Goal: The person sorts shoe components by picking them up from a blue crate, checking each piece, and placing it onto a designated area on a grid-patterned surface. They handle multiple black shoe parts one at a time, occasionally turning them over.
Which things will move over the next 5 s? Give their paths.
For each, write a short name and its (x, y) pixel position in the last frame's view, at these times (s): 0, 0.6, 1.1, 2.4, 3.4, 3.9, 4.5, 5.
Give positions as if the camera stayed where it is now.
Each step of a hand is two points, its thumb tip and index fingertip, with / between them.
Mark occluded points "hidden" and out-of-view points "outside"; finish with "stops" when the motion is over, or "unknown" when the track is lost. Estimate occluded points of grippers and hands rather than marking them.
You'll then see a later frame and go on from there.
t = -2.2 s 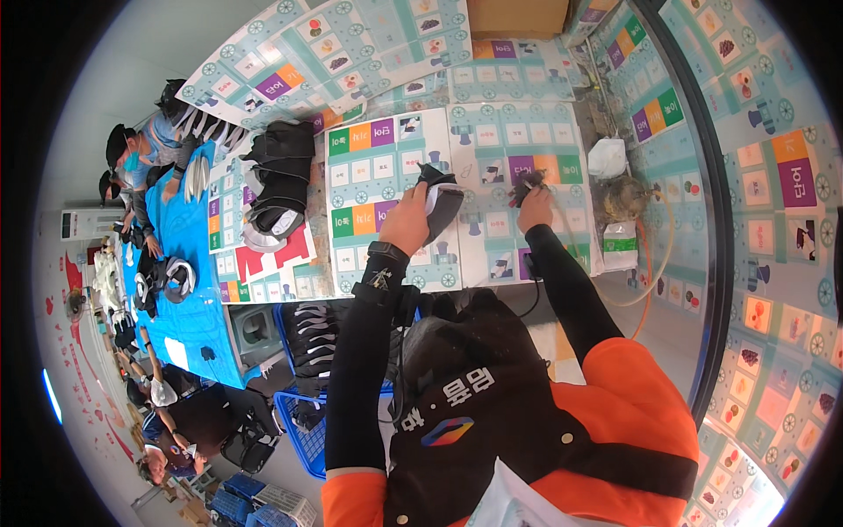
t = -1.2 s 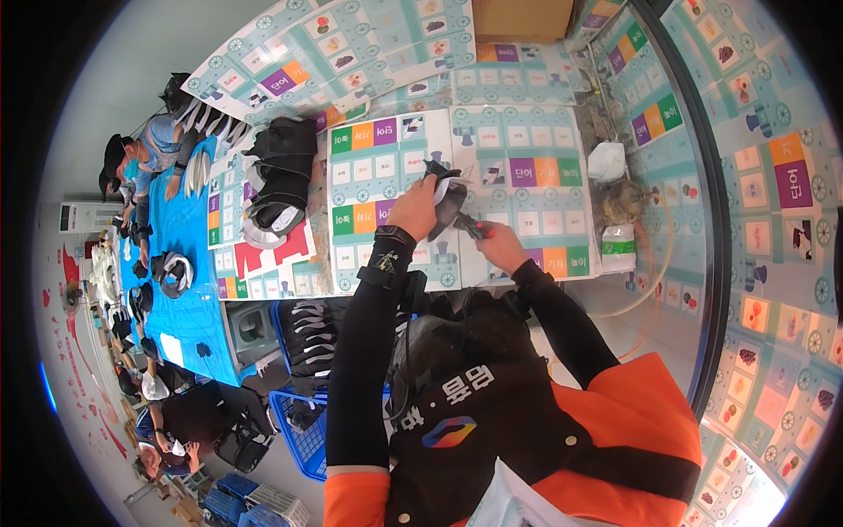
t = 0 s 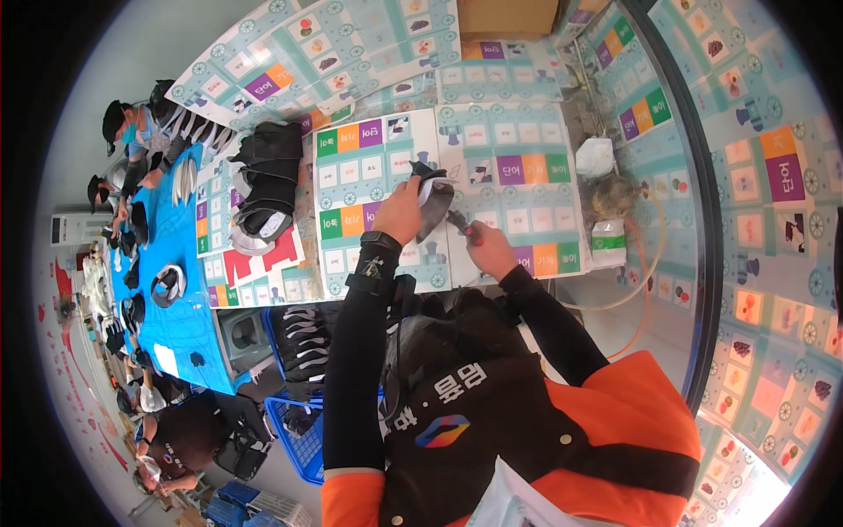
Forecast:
black and grey shoe upper: (432, 200) (437, 197) (406, 204) (277, 342) (131, 279) hidden hidden hidden
glue spray gun with hose: (462, 225) (473, 220) (450, 239) hidden (501, 207) stops
black and grey shoe upper: (269, 195) (269, 195) (269, 195) (269, 195) (269, 195) (267, 219) (270, 281) (337, 311)
black and grey shoe upper: (259, 228) (259, 228) (259, 228) (259, 228) (279, 212) (277, 241) (256, 281) (277, 252)
left hand: (414, 203)/(417, 178) (423, 202)/(424, 175) (389, 217)/(385, 192) (287, 375)/(285, 366) (263, 229)/(250, 217) (272, 204)/(270, 204) (248, 284)/(232, 279) (309, 308)/(285, 301)
right hand: (471, 239)/(471, 233) (481, 235)/(482, 231) (462, 254)/(454, 239) (175, 476)/(107, 457) (311, 275)/(329, 281) (345, 207)/(358, 220) (315, 289)/(291, 263) (348, 270)/(326, 238)

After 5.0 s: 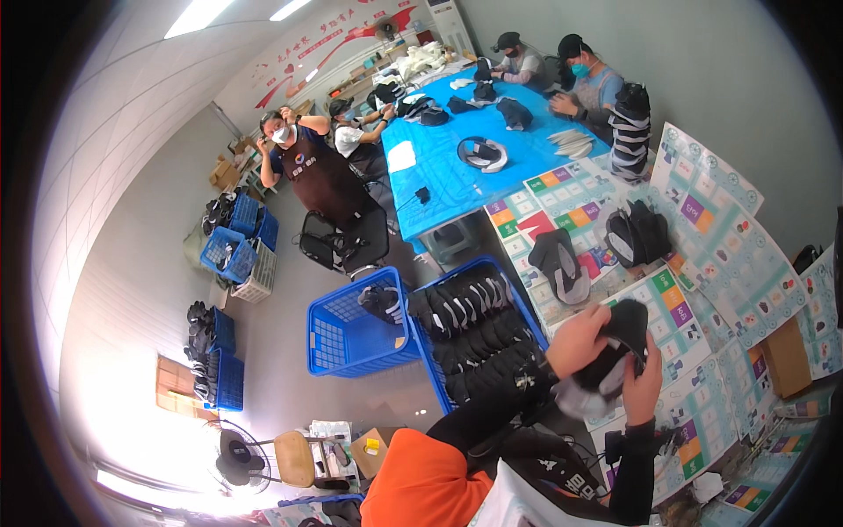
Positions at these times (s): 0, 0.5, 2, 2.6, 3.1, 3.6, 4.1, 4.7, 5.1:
glue spray gun with hose: (668, 440) hidden hidden (674, 440) (677, 456) (646, 416) (641, 408) (645, 401) (638, 398)
black and grey shoe upper: (606, 362) (582, 376) (609, 345) (627, 360) (688, 378) (693, 391) (692, 386) (685, 383) (684, 381)
left hand: (599, 338)/(606, 319) (595, 348)/(596, 340) (502, 271)/(504, 257) (615, 344)/(630, 324) (666, 387)/(672, 372) (654, 382)/(669, 370) (653, 376)/(668, 363) (645, 368)/(662, 358) (643, 368)/(662, 356)
right hand: (631, 359)/(648, 334) (638, 363)/(645, 341) (682, 355)/(690, 340) (652, 419)/(667, 409) (664, 457)/(678, 457) (632, 427)/(631, 422) (630, 420)/(630, 418) (634, 410)/(635, 410) (629, 411)/(629, 408)

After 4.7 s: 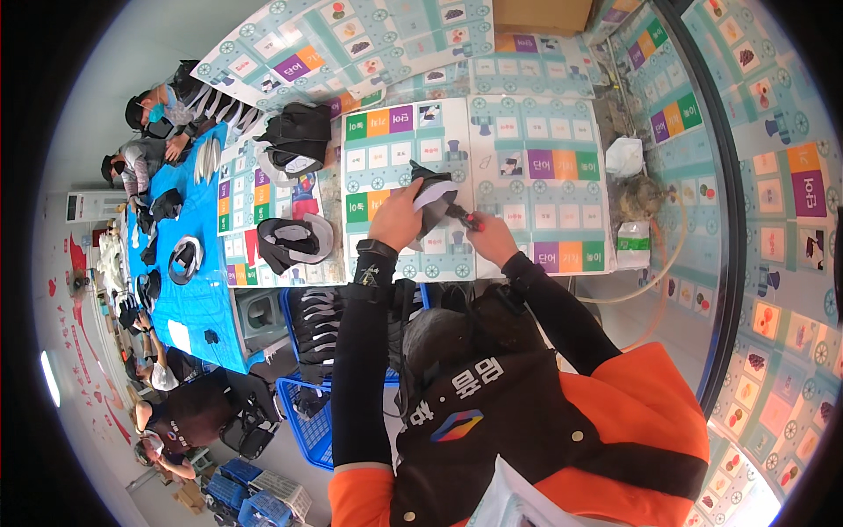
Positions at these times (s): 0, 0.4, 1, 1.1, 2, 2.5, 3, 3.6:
glue spray gun with hose: (462, 216) (455, 223) (465, 222) (470, 214) (460, 226) (524, 203) hidden hidden
black and grey shoe upper: (433, 200) (429, 201) (435, 197) (437, 196) (431, 187) (300, 261) (136, 253) (105, 263)
left hand: (419, 207)/(419, 179) (416, 212)/(415, 181) (426, 198)/(426, 173) (427, 196)/(426, 171) (428, 196)/(425, 171) (284, 284)/(289, 279) (287, 241)/(272, 236) (309, 244)/(302, 255)
right hand: (469, 230)/(471, 226) (466, 237)/(465, 232) (475, 234)/(474, 228) (477, 229)/(477, 224) (472, 237)/(471, 231) (516, 206)/(519, 167) (212, 310)/(199, 320) (377, 229)/(352, 218)

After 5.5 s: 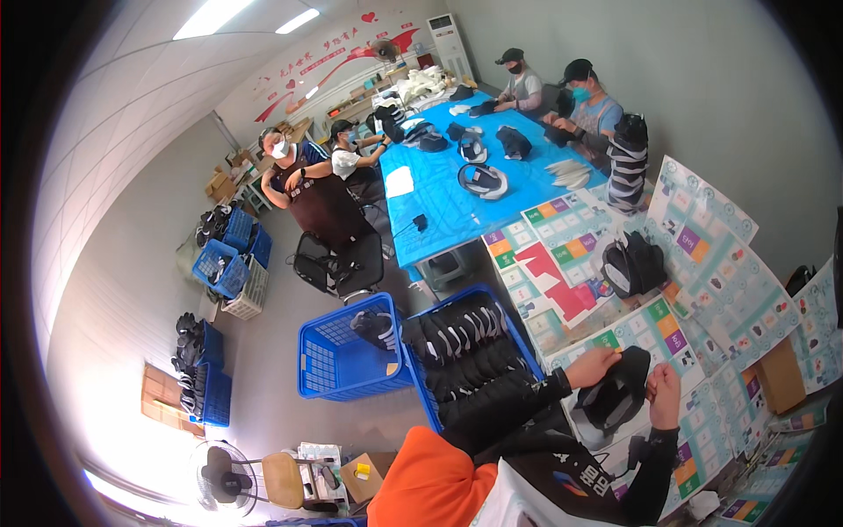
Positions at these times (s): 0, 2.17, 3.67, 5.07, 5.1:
glue spray gun with hose: hidden (670, 454) (630, 430) stops
black and grey shoe upper: (613, 395) (636, 388) (629, 402) stops
left hand: (619, 356)/(610, 359) (640, 377)/(648, 366) (652, 395)/(657, 388) stops
right hand: (654, 371)/(652, 375) (655, 455)/(659, 451) (628, 441)/(629, 437) stops

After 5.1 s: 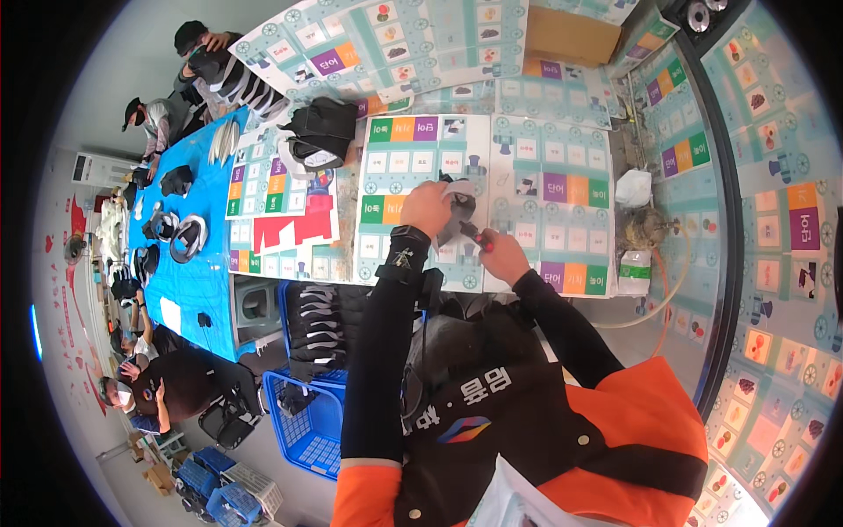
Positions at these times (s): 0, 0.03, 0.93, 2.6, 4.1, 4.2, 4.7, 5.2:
black and grey shoe upper: (456, 211) (457, 211) (460, 207) (253, 260) (169, 208) stops
left hand: (449, 196)/(444, 187) (450, 195)/(446, 186) (454, 197)/(451, 186) (229, 320)/(222, 319) (342, 252)/(347, 247) (343, 251)/(349, 246) (344, 246)/(351, 238) (269, 299)/(307, 311)
right hand: (485, 246)/(485, 241) (487, 245)/(486, 240) (497, 246)/(497, 241) (423, 219)/(417, 224) (387, 206)/(387, 211) (390, 206)/(389, 212) (384, 225)/(382, 226) (350, 239)/(353, 276)

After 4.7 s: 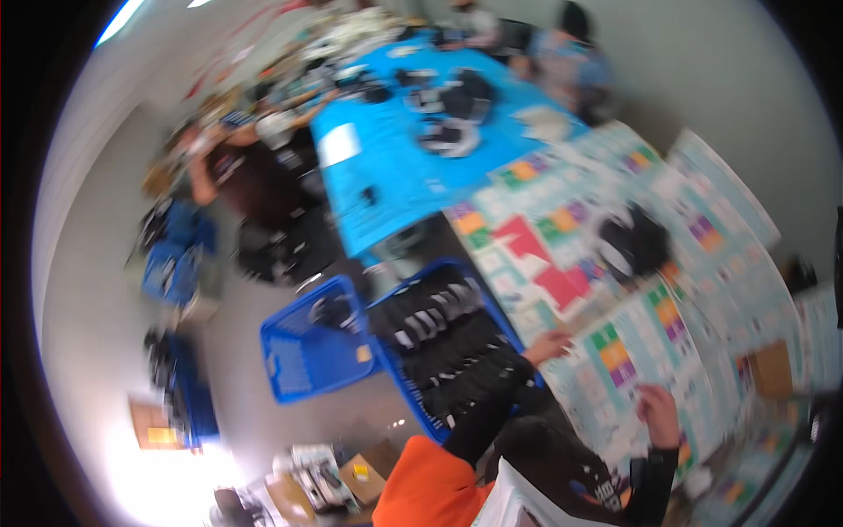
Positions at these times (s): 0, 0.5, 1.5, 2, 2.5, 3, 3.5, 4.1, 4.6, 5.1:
black and grey shoe upper: (645, 240) (645, 240) (630, 243) (586, 272) (575, 328) (617, 385) (584, 424) (582, 421) (484, 374) (342, 402)
black and grey shoe upper: (619, 246) (619, 246) (601, 233) (560, 286) (565, 346) (548, 316) stops
left hand: (563, 338)/(567, 336) (542, 346)/(556, 389) (625, 251)/(638, 240) (559, 269)/(570, 249) (557, 310)/(579, 288) (607, 370)/(627, 347) (579, 409)/(583, 398) (589, 394)/(587, 395) (442, 326)/(462, 325) (282, 383)/(296, 373)
right hand: (642, 393)/(636, 388) (699, 438)/(672, 448) (651, 480)/(644, 474) (654, 439)/(646, 436) (612, 410)/(609, 405) (622, 415)/(641, 394) (619, 409)/(622, 395) (622, 410)/(621, 408) (766, 402)/(735, 400) (789, 411)/(763, 354)

